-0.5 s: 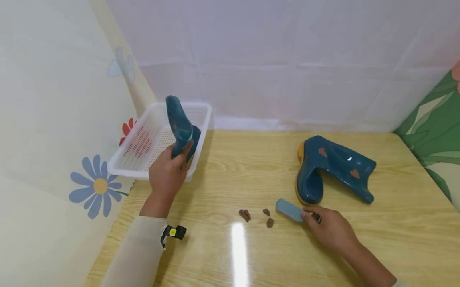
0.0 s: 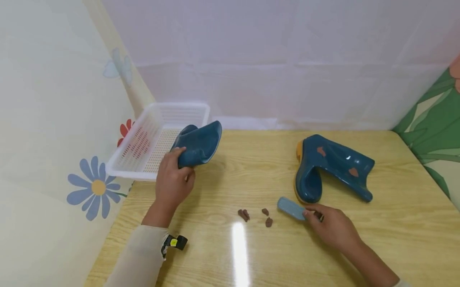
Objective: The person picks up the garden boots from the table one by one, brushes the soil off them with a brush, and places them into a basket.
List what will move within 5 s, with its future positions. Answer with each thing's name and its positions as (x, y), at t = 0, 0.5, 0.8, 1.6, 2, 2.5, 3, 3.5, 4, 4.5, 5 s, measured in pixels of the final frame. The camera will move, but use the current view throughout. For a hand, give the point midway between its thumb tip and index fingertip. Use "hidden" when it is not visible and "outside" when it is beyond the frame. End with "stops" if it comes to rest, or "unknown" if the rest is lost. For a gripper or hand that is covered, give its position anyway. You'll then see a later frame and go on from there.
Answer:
teal rubber garden boot: (329, 164) (329, 164) (329, 164) (329, 164) (329, 164) (329, 163) (325, 167) (301, 173) (290, 174) (289, 175) (293, 161)
light blue hand brush: (296, 210) (300, 209) (304, 209) (313, 215) (311, 217) (311, 219) (310, 218) (312, 216) (316, 212) (321, 208) (346, 200)
left hand: (184, 169) (191, 184) (216, 197) (279, 191) (293, 190) (302, 189) (282, 181) (250, 177) (247, 185) (272, 213) (276, 175)
right hand: (295, 209) (298, 208) (303, 208) (312, 214) (310, 215) (309, 216) (310, 217) (312, 215) (317, 211) (323, 209) (349, 202)

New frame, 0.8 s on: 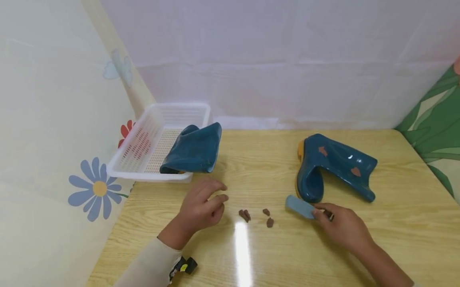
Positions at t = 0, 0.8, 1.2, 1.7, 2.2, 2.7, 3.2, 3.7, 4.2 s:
teal rubber garden boot: (331, 163) (331, 163) (331, 163) (331, 163) (326, 167) (302, 173) (291, 174) (290, 175) (294, 161)
light blue hand brush: (305, 209) (314, 215) (312, 217) (313, 219) (312, 218) (314, 216) (318, 212) (322, 208) (347, 200)
left hand: (216, 198) (280, 192) (294, 190) (303, 189) (284, 181) (251, 177) (247, 186) (273, 213) (277, 175)
right hand: (304, 208) (314, 214) (312, 215) (310, 216) (311, 217) (313, 215) (319, 211) (325, 209) (351, 202)

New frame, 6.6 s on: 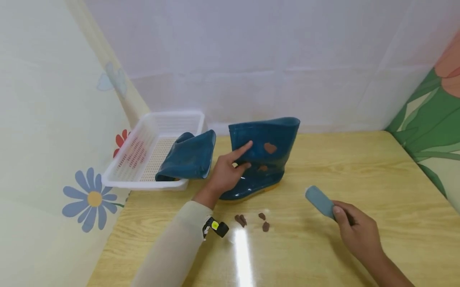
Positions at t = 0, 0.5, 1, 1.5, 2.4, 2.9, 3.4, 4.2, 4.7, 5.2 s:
light blue hand brush: (323, 204) (300, 194) (279, 183) (277, 180) (276, 178) (278, 179) (278, 181) (277, 180) (275, 181) (274, 184)
right hand: (325, 206) (296, 205) (278, 195) (277, 193) (276, 192) (278, 192) (278, 194) (277, 193) (275, 195) (275, 198)

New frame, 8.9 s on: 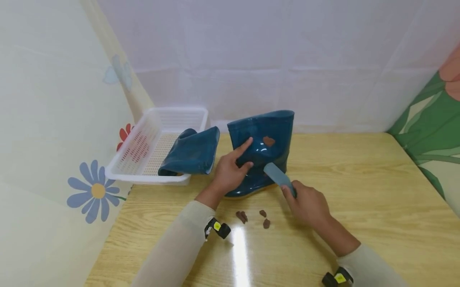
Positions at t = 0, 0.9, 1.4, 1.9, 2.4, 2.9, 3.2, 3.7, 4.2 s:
light blue hand brush: (280, 179) (281, 181) (282, 195) (282, 195) (280, 191) (281, 189) (279, 198) stops
right hand: (280, 193) (280, 195) (285, 205) (284, 205) (282, 204) (282, 202) (281, 208) stops

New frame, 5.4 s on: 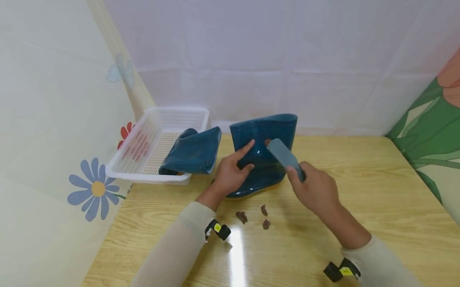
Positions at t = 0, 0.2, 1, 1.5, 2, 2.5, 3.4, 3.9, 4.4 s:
light blue hand brush: (286, 159) (284, 155) (285, 159) (278, 154) (283, 156) (282, 157) (283, 158) (279, 157) (285, 159)

